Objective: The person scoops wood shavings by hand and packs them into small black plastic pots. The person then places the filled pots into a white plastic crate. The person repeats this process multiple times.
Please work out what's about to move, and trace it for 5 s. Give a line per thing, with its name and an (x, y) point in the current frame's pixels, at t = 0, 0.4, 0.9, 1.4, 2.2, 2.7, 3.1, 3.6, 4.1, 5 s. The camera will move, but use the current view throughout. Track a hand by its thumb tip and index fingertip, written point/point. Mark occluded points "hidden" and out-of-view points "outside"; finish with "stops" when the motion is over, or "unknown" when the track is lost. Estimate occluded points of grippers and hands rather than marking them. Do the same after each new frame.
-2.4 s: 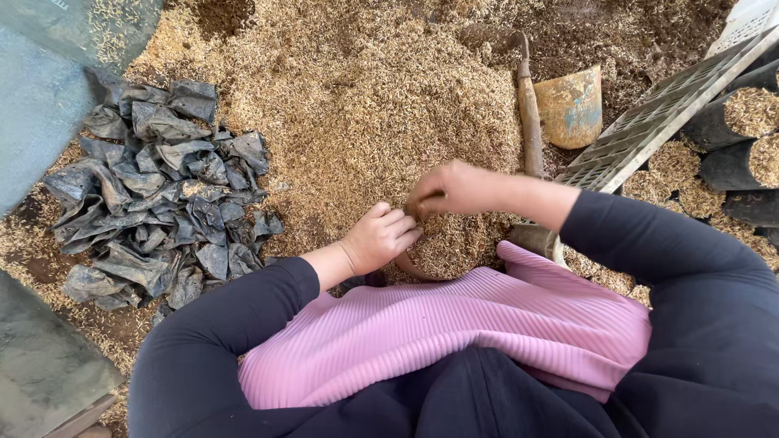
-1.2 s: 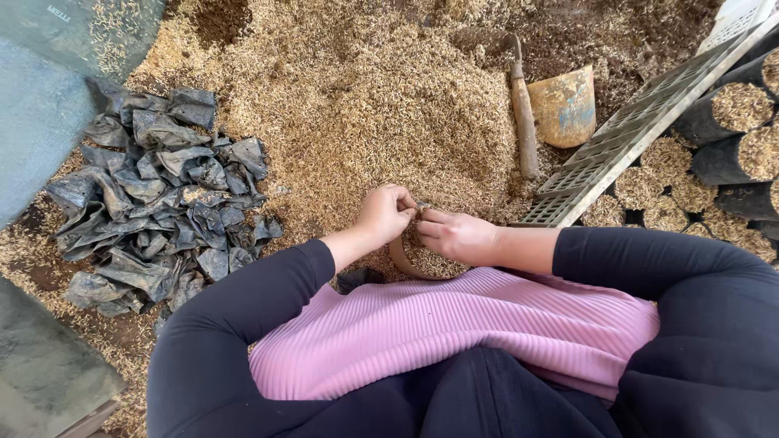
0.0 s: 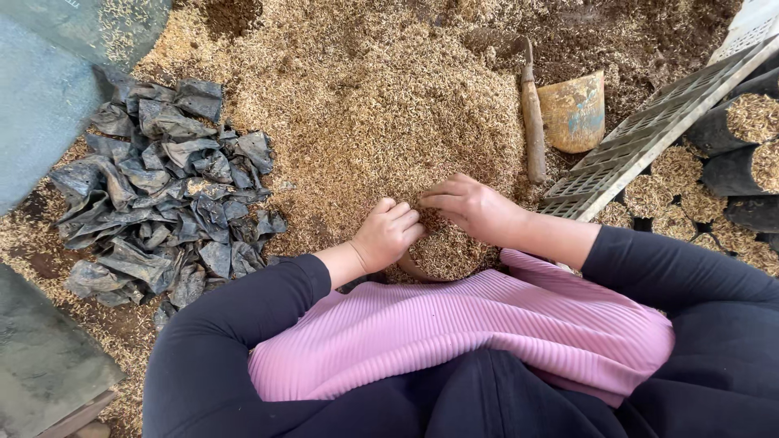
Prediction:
left hand: (418, 235)/(415, 232) (417, 238)/(418, 233) (402, 237)/(409, 230) (416, 246)/(418, 240) (411, 237)/(416, 232) (416, 240)/(424, 231) (407, 233)/(422, 220) (411, 235)/(420, 227) stops
right hand: (442, 221)/(424, 208) (442, 225)/(433, 221) (442, 231)/(424, 222) (440, 215)/(424, 205) (440, 224)/(429, 215) (443, 216)/(429, 210) (454, 208)/(442, 190) (446, 212)/(437, 202) (448, 218)/(431, 213) (440, 215)/(430, 209)

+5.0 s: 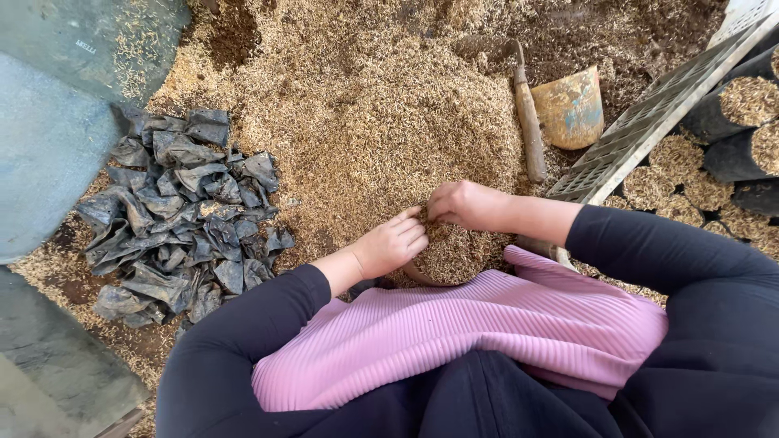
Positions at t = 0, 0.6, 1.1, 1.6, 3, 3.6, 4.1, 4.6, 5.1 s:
small black plastic pot: (428, 219) (424, 226) (427, 227) (531, 193) hidden hidden hidden hidden hidden
small black plastic pot: hidden hidden hidden hidden (213, 224) (323, 203) (351, 167) (380, 193) (398, 179)
left hand: (414, 247)/(420, 240) (415, 251)/(419, 242) (418, 222)/(413, 203) (429, 213)/(432, 210) (253, 242)/(237, 228) (314, 194)/(306, 193) (335, 181)/(330, 168) (356, 194)/(359, 189) (388, 175)/(383, 171)
right hand: (440, 220)/(430, 215) (439, 237)/(433, 230) (428, 221)/(421, 198) (544, 184)/(533, 173) (539, 110)/(531, 108) (346, 202)/(358, 187) (367, 161)/(373, 147) (411, 178)/(401, 166) (394, 163)/(399, 137)

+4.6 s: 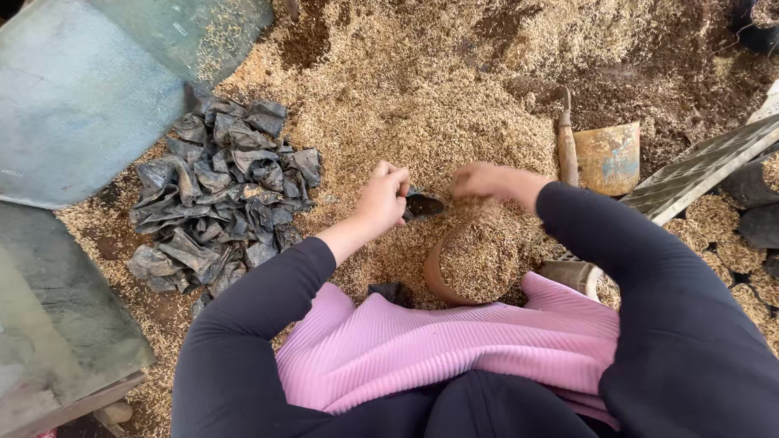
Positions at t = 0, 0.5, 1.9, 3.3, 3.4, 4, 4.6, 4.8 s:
small black plastic pot: (422, 204) (441, 195) (473, 251) (473, 245) (474, 242) (464, 233) (470, 246) (477, 243)
left hand: (399, 202)/(404, 197) (431, 189)/(429, 185) (452, 250)/(461, 246) (454, 236)/(470, 228) (458, 235)/(472, 227) (454, 238)/(458, 228) (452, 244)/(462, 226) (458, 240)/(468, 227)
right hand: (451, 197)/(442, 184) (442, 179)/(450, 156) (469, 203)/(462, 190) (497, 215)/(502, 180) (495, 219)/(490, 194) (480, 239)/(470, 209) (484, 205)/(480, 203) (481, 218)/(487, 193)

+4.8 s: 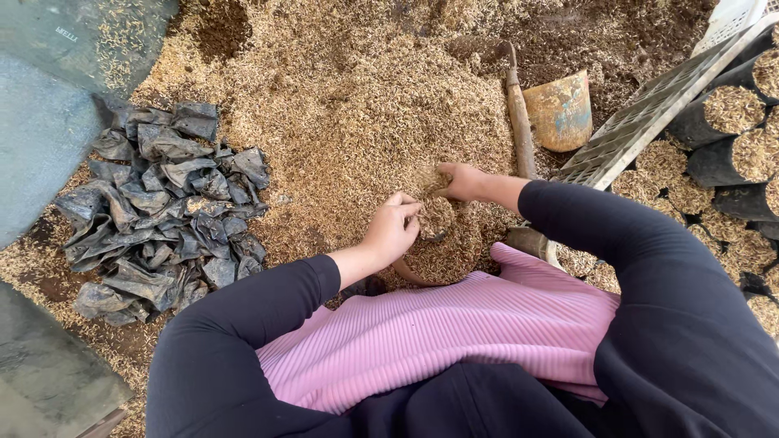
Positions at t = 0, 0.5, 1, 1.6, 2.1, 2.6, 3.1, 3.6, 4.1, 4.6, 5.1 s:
small black plastic pot: (433, 220) (427, 223) (425, 221) (430, 221) (428, 218) (419, 206) (416, 212) (422, 207) (426, 209) (421, 211) (414, 215)
left hand: (415, 220)/(422, 205) (410, 214)/(418, 205) (405, 211)/(416, 199) (415, 228)/(412, 216) (426, 231)/(420, 223) (404, 203)/(406, 196) (400, 205)/(397, 205) (404, 208)/(396, 197) (422, 230)/(428, 224) (376, 196)/(376, 178) (405, 211)/(401, 213)
right hand: (435, 194)/(440, 166) (434, 222)/(421, 210) (436, 225)/(419, 220) (446, 183)/(437, 174) (428, 188)/(425, 169) (432, 214)/(420, 192) (431, 216)/(415, 201) (449, 178)/(437, 173) (443, 198)/(443, 182) (440, 186)/(437, 174) (435, 222)/(417, 216)

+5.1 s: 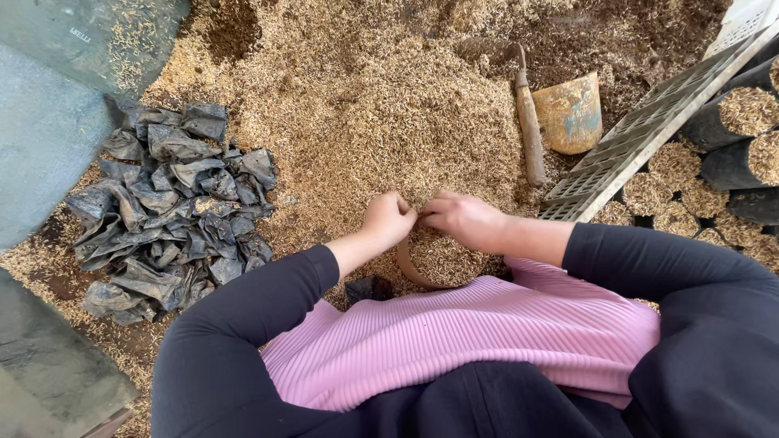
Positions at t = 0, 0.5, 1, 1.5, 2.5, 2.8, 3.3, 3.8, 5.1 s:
small black plastic pot: (422, 217) (425, 221) (427, 228) (437, 223) (428, 222) stops
left hand: (413, 213)/(410, 215) (418, 218)/(420, 228) (419, 220)/(424, 231) (416, 243)/(428, 231) (421, 245)/(419, 244) (416, 245)/(414, 243) (424, 245)/(423, 243) (412, 244)/(420, 236) (418, 247)/(417, 244)
right hand: (445, 224)/(426, 217) (452, 228)/(429, 217) (445, 227)/(432, 226) (446, 195)/(443, 181) (451, 237)/(434, 229) (447, 229)/(431, 219) (441, 225)/(428, 217) (447, 238)/(431, 229) (452, 245)/(434, 236)

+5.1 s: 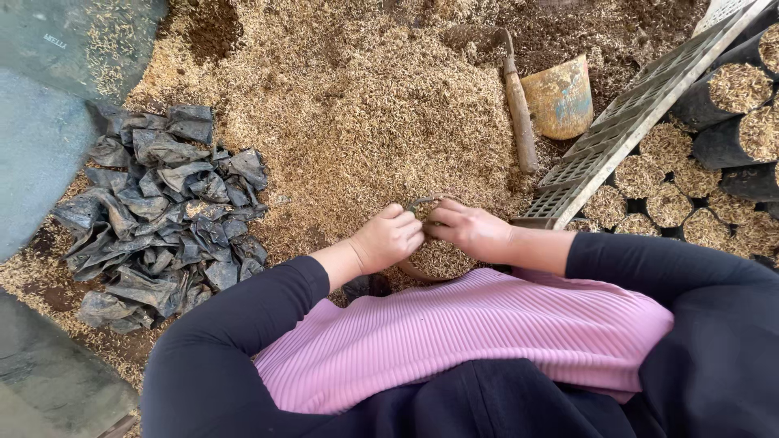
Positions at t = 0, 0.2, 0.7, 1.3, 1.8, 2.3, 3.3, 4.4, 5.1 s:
small black plastic pot: (424, 215) (427, 218) (427, 220) (425, 213) (427, 209) (420, 210) (426, 205) (640, 134) (689, 128)
left hand: (412, 241)/(412, 238) (415, 238)/(416, 233) (414, 242)/(417, 236) (419, 242)/(418, 238) (418, 241)/(421, 225) (400, 235)/(409, 224) (421, 209)/(409, 205) (381, 174)/(374, 146) (284, 228)/(275, 230)
right hand: (447, 237)/(428, 229) (448, 223)/(431, 216) (447, 226)/(432, 221) (440, 225)/(426, 214) (441, 213)/(428, 204) (437, 226)/(425, 219) (441, 190)/(433, 180) (662, 123)/(651, 121) (719, 114)/(761, 118)

